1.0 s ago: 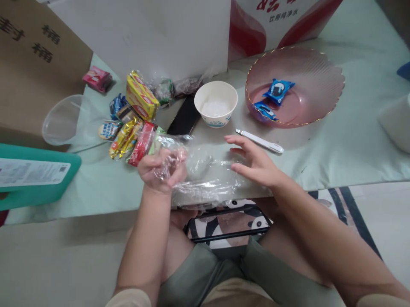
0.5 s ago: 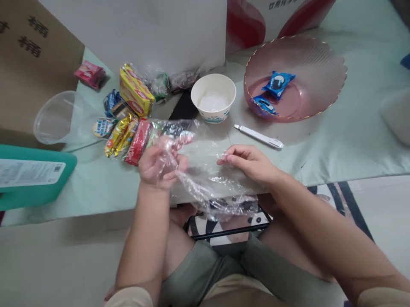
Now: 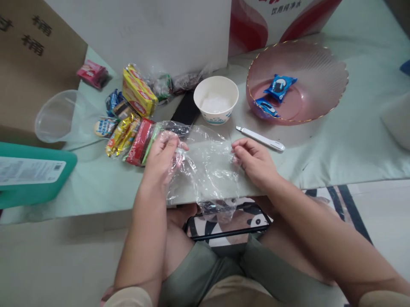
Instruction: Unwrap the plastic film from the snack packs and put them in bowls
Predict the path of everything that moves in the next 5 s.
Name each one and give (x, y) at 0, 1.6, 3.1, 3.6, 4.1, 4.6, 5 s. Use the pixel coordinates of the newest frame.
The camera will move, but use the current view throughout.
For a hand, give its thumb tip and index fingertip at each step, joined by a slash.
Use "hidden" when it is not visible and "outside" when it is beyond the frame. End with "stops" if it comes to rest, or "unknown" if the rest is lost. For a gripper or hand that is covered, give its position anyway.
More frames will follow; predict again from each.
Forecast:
left hand: (181, 133)/(175, 141) (168, 130)/(164, 138) (173, 133)/(168, 143) (159, 126)/(158, 138) (162, 128)/(164, 139) (158, 126)/(158, 139) (161, 127)/(160, 139)
right hand: (231, 149)/(232, 144) (246, 140)/(244, 141) (247, 139)/(245, 139) (242, 149)/(241, 144) (261, 130)/(264, 133) (241, 143)/(241, 141) (249, 137)/(247, 133)

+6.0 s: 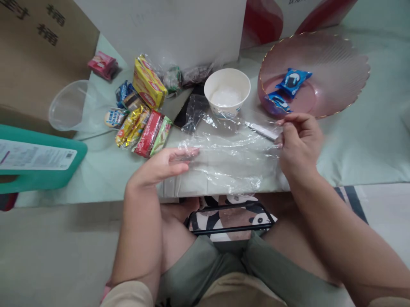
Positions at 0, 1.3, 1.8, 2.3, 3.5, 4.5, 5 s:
clear plastic film: (231, 152) (230, 154) (226, 155) (224, 157) (222, 170) (222, 175) (234, 168)
left hand: (192, 163)/(197, 155) (136, 141)/(138, 134) (191, 156)/(189, 154) (183, 152)/(182, 164) (190, 201)/(196, 201) (188, 206)/(168, 222) (192, 166)/(192, 171)
right hand: (282, 121)/(283, 118) (292, 137)/(291, 138) (266, 142)/(263, 142) (265, 137)/(265, 137) unknown

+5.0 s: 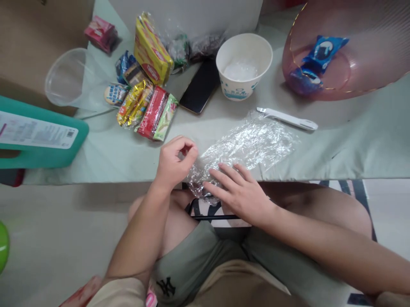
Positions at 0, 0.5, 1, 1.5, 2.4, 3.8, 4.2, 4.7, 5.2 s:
clear plastic film: (243, 152) (240, 156) (235, 156) (240, 136) (245, 134) (225, 172) (244, 160) (243, 165) (235, 159)
left hand: (198, 147)/(197, 153) (199, 174)/(225, 163) (220, 165)/(225, 166) (216, 140)/(215, 135) (232, 162)/(236, 155) (212, 127)/(213, 132) (248, 149)/(243, 148) (240, 153)/(237, 151) (225, 152)/(227, 155)
right hand: (219, 191)/(205, 184) (250, 184)/(239, 185) (244, 167)/(242, 161) (262, 144)/(270, 124) (254, 154)/(252, 154) (228, 182)/(221, 182) (247, 147)/(246, 148) (242, 153)/(243, 153) (239, 158)/(241, 152)

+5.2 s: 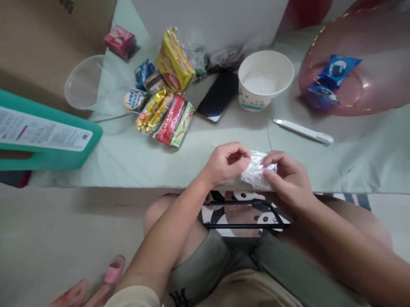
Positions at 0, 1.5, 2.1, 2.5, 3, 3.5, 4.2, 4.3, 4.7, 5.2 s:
red, brown and green snack bars: (174, 120) (179, 113) (181, 117) (198, 132) (225, 133) (238, 133) (243, 131) (248, 132) (222, 114) (226, 119)
white utility knife: (304, 131) (304, 131) (304, 131) (304, 131) (290, 154) (274, 141) (274, 138) (271, 138) (253, 154) (285, 131)
clear plastic film: hidden (172, 114) (177, 118) (194, 134) (223, 134) (238, 134) (245, 132) (250, 133) (225, 116) (231, 123)
left hand: (247, 162)/(248, 165) (180, 133)/(177, 119) (179, 141)/(184, 123) (179, 144)/(202, 132) (230, 150)/(227, 122) (247, 158)/(240, 133) (258, 160)/(242, 120) (259, 162)/(245, 122) (241, 146)/(224, 111) (252, 149)/(222, 113)
right hand: (262, 169)/(263, 163) (239, 67)/(241, 60) (287, 176)/(288, 178) (308, 152)/(311, 136) (299, 170)/(289, 175) (267, 158)/(251, 156) (272, 157)/(266, 158) (266, 157)/(262, 157) (251, 165)/(245, 168) (284, 149)/(281, 132)

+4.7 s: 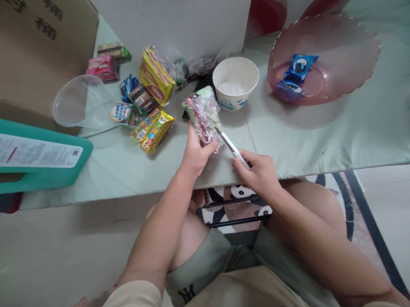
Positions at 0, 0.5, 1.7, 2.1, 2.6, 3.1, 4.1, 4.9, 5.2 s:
red, brown and green snack bars: (203, 116) (208, 120) (229, 142) (228, 143) (228, 144) (226, 140) (228, 145) stops
white utility knife: (233, 148) (260, 125) (252, 131) stops
clear plastic film: (204, 118) (210, 123) (226, 140) (228, 141) (237, 137) (222, 124) (221, 126) (224, 135) (225, 136)
left hand: (222, 142)/(204, 113) (231, 144)/(202, 115) (196, 130)/(194, 136) (196, 132)/(190, 127) (190, 129)/(191, 132) (203, 135)/(195, 126) (180, 128)/(178, 122) (206, 158)/(204, 149) (207, 164)/(206, 159)
right hand: (234, 159)/(230, 163) (263, 141)/(259, 126) (266, 142)/(261, 138) (270, 143)/(275, 122) (281, 113)/(277, 111) (254, 127)/(248, 116) (262, 124)/(251, 114) (273, 124)/(265, 123) (273, 133)/(261, 127)

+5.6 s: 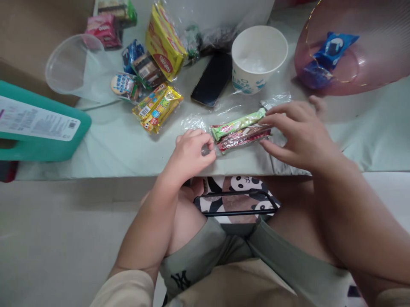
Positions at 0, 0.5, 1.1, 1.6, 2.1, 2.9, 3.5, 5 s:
red, brown and green snack bars: (242, 131) (242, 131) (242, 131) (233, 136) (231, 141) (230, 146) (245, 127) (409, 13)
clear plastic film: (234, 124) (236, 127) (236, 147) (232, 153) (223, 156) (223, 132) (229, 150) (237, 146)
left hand: (211, 152)/(210, 153) (209, 154)/(202, 157) (189, 164)/(179, 166) (203, 123)/(200, 105) (196, 110)/(198, 106) (194, 114)/(200, 110) stops
right hand: (264, 138)/(261, 132) (266, 149)/(268, 150) (258, 148)/(255, 152) (237, 147)/(228, 126) (241, 149)/(230, 133) (237, 149)/(237, 139) (250, 136)/(246, 121) outside

